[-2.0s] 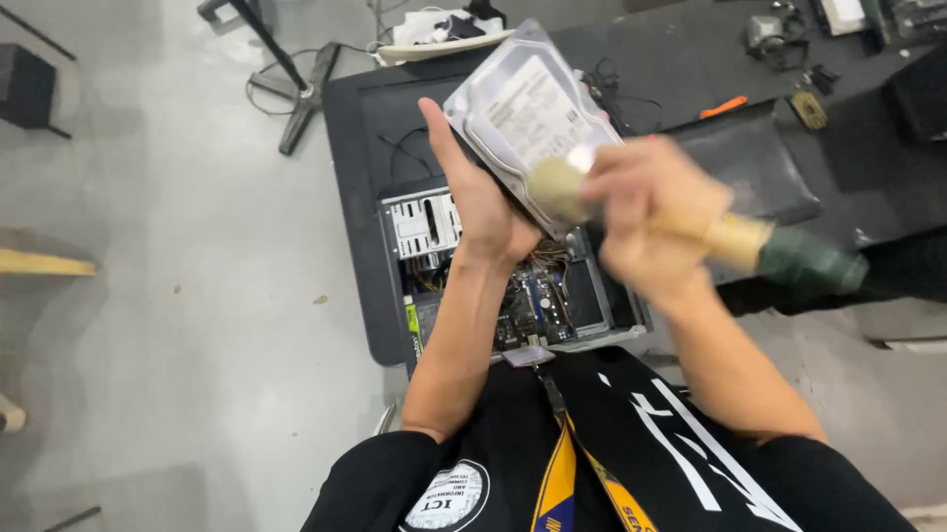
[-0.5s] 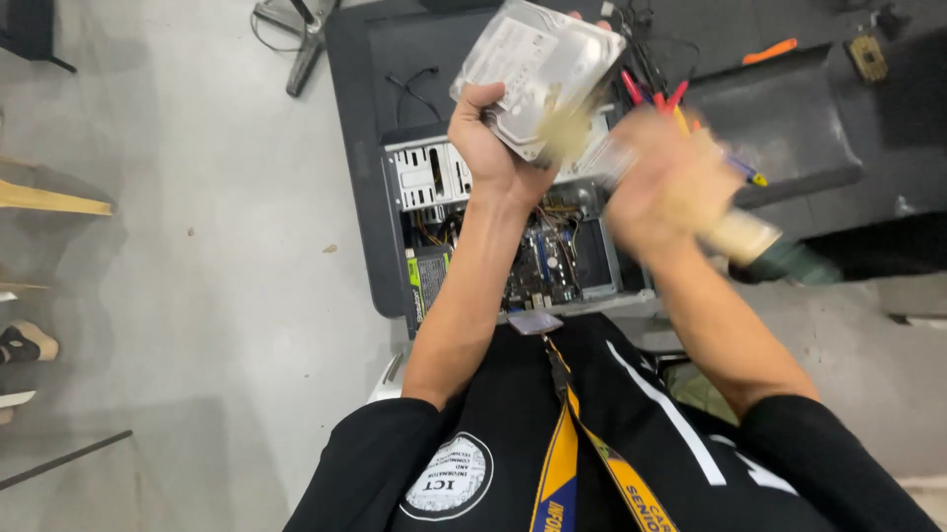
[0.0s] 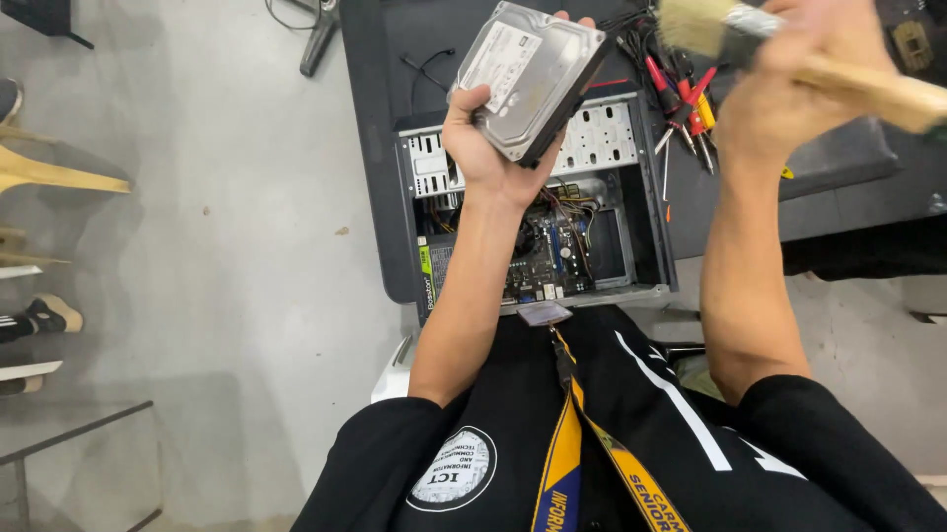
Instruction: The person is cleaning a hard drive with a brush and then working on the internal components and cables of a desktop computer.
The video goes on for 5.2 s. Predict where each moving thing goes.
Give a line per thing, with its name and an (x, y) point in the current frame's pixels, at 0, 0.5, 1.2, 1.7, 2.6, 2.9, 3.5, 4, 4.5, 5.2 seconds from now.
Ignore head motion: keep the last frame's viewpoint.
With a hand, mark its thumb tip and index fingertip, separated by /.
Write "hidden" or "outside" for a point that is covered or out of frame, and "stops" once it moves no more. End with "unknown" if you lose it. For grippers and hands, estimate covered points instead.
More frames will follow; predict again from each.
silver hard drive: (528, 80) (520, 61) (510, 30) (520, 44) (580, 99) (570, 95) (570, 103) (503, 51) (557, 72) (568, 126)
wooden paintbrush with green tip: (821, 71) (714, 100) (801, 66) (794, 33) outside (773, 56) (699, 173) (824, 112) (587, 177) (831, 57)
left hand: (489, 90)/(539, 20) (483, 67)/(523, 18) (468, 45)/outside (504, 66)/outside (527, 103)/(536, 52) (518, 68)/(574, 36) (513, 67)/(610, 85) (388, 26)/outside (525, 30)/(595, 60) (536, 110)/(568, 93)
right hand: (806, 15)/(780, 32) (668, 55)/(638, 70) (747, 14)/(709, 41) outside/(673, 65) outside (692, 2)/(650, 52) (636, 77)/(626, 101) (731, 100)/(725, 104) (583, 169)/(596, 101) (759, 12)/(670, 68)

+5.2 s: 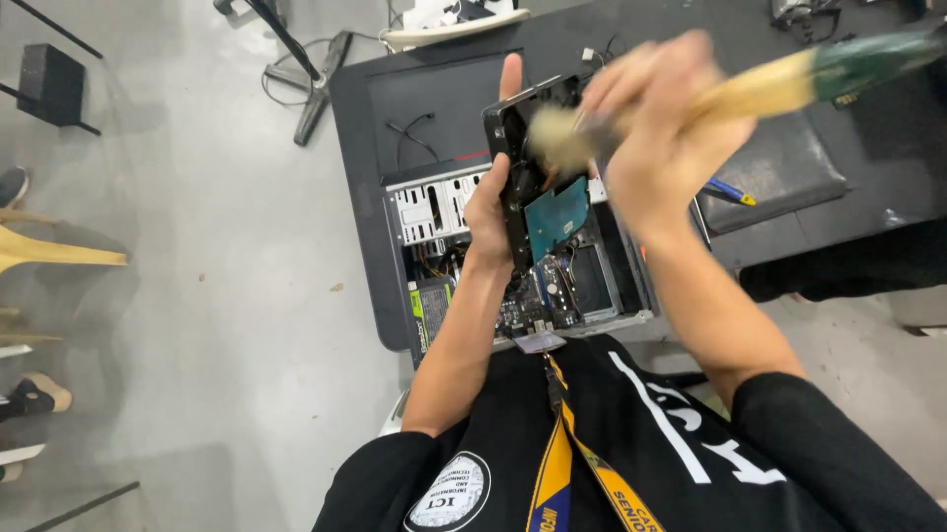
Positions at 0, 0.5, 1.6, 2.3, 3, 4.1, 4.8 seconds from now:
silver hard drive: (539, 170) (513, 140) (516, 149) (538, 147) (566, 145) (579, 155) (579, 160)
wooden paintbrush with green tip: (732, 98) (659, 164) (673, 161) (669, 148) (707, 105) (731, 97) (717, 126)
left hand: (508, 159)/(535, 142) (451, 119)/(489, 41) (498, 161)/(478, 48) (502, 135)/(493, 55) (539, 132)/(526, 47) (580, 157)/(574, 55) (568, 149)/(560, 56)
right hand: (667, 68)/(611, 115) (633, 129)/(576, 164) (571, 115)/(585, 136) (578, 123)/(606, 118) (624, 90)/(648, 115) (635, 65)/(652, 96) (613, 99)/(632, 119)

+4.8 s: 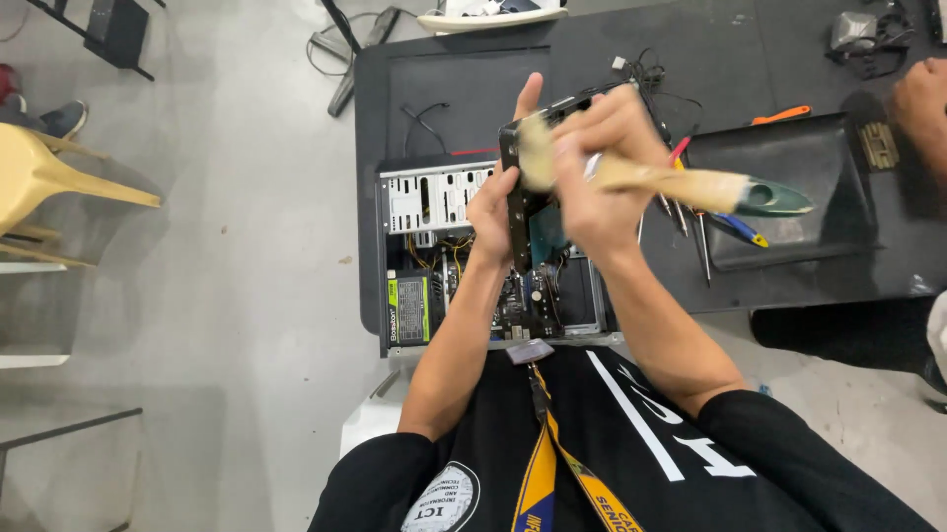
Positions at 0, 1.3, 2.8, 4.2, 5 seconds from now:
silver hard drive: (539, 189) (479, 218) (426, 199) (412, 206) (428, 74)
wooden paintbrush with green tip: (666, 180) (688, 179) (632, 242) (508, 243) (526, 68)
left hand: (520, 179)/(539, 82) (521, 152)/(550, 64) (438, 155)/(446, 84) (416, 204)/(416, 214) (385, 229)/(369, 217)
right hand: (568, 136)/(584, 159) (592, 111)/(598, 139) (506, 230)/(513, 242) (493, 260)/(492, 224) (510, 88)/(524, 82)

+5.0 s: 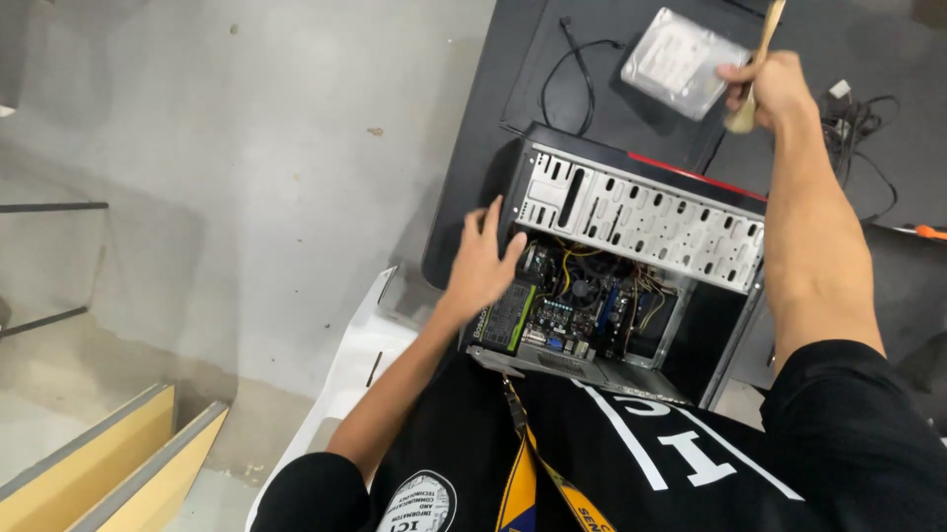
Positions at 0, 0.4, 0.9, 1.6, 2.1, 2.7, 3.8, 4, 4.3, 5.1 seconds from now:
silver hard drive: (684, 64) (654, 109) (675, 139) stops
wooden paintbrush with green tip: (761, 62) (711, 100) (857, 184) (736, 310) (744, 336) stops
left hand: (524, 234)/(499, 195) (514, 226)/(503, 197) (522, 240)/(505, 210) (596, 271)/(600, 267) (608, 262)/(595, 257) (610, 270)/(621, 246) (619, 302)/(624, 289) stops
right hand: (717, 69)/(741, 75) (680, 116)/(698, 117) (827, 173)/(830, 201) (736, 309)/(747, 309) (653, 305)/(642, 294) (669, 283)/(659, 274) (642, 282)/(650, 274) (645, 286)/(652, 281) (652, 282)/(659, 278) (630, 318)/(638, 307)

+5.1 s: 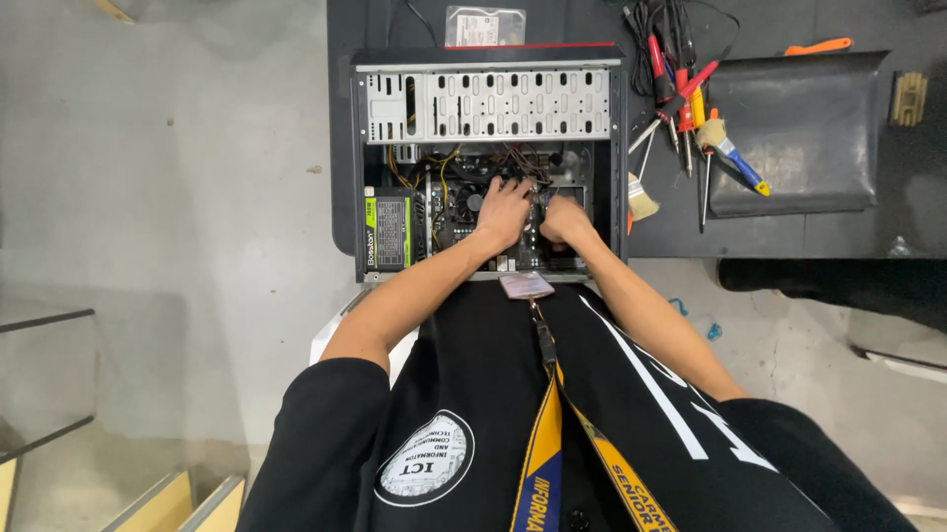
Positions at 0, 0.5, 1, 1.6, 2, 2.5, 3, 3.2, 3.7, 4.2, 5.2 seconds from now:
left hand: (523, 217)/(526, 204) (519, 215)/(524, 207) (523, 217)/(527, 205) (522, 217)/(525, 204) (523, 218)/(525, 205) (522, 219)/(527, 204) (525, 218)/(527, 202) (524, 216)/(527, 203) (525, 219)/(530, 206) (534, 234)/(529, 197) (529, 207)/(539, 168)
right hand: (542, 231)/(552, 223) (540, 223)/(553, 234) (538, 224)/(553, 223) (538, 226)/(552, 223) (536, 226)/(554, 217) (545, 227)/(557, 221) (537, 226)/(551, 221) (543, 227)/(553, 224) (557, 196)/(573, 200) (542, 258)/(560, 249) (568, 206)/(601, 156)

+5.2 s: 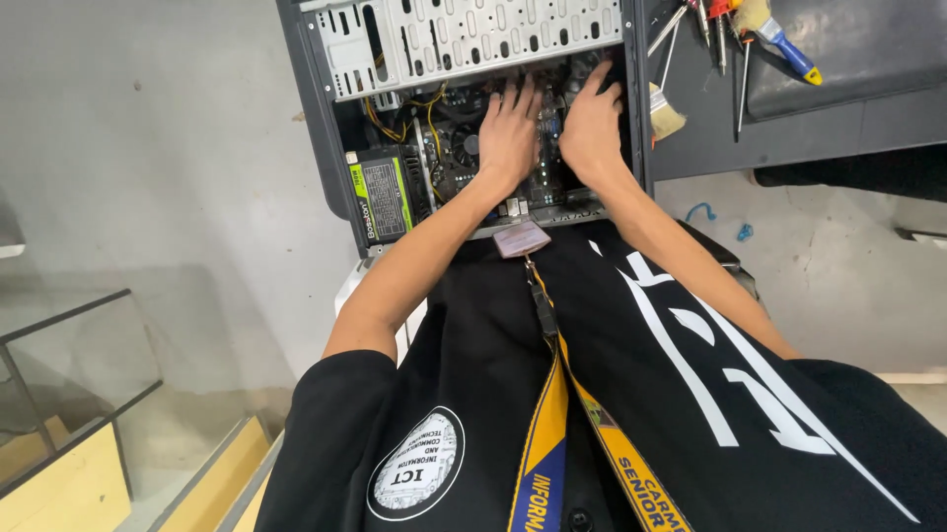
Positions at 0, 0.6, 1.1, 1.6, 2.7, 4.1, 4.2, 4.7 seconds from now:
left hand: (532, 136)/(539, 86) (501, 102)/(517, 63) (495, 99)/(483, 93) (492, 104)/(497, 77) (464, 92)/(482, 69) (477, 84)/(488, 69) stops
right hand: (577, 129)/(612, 61) (534, 147)/(554, 114) (540, 107)/(545, 58) (571, 75)/(557, 70) (506, 96)/(512, 87) (500, 81)/(503, 79) (499, 82)/(502, 78) (505, 90)/(506, 84)

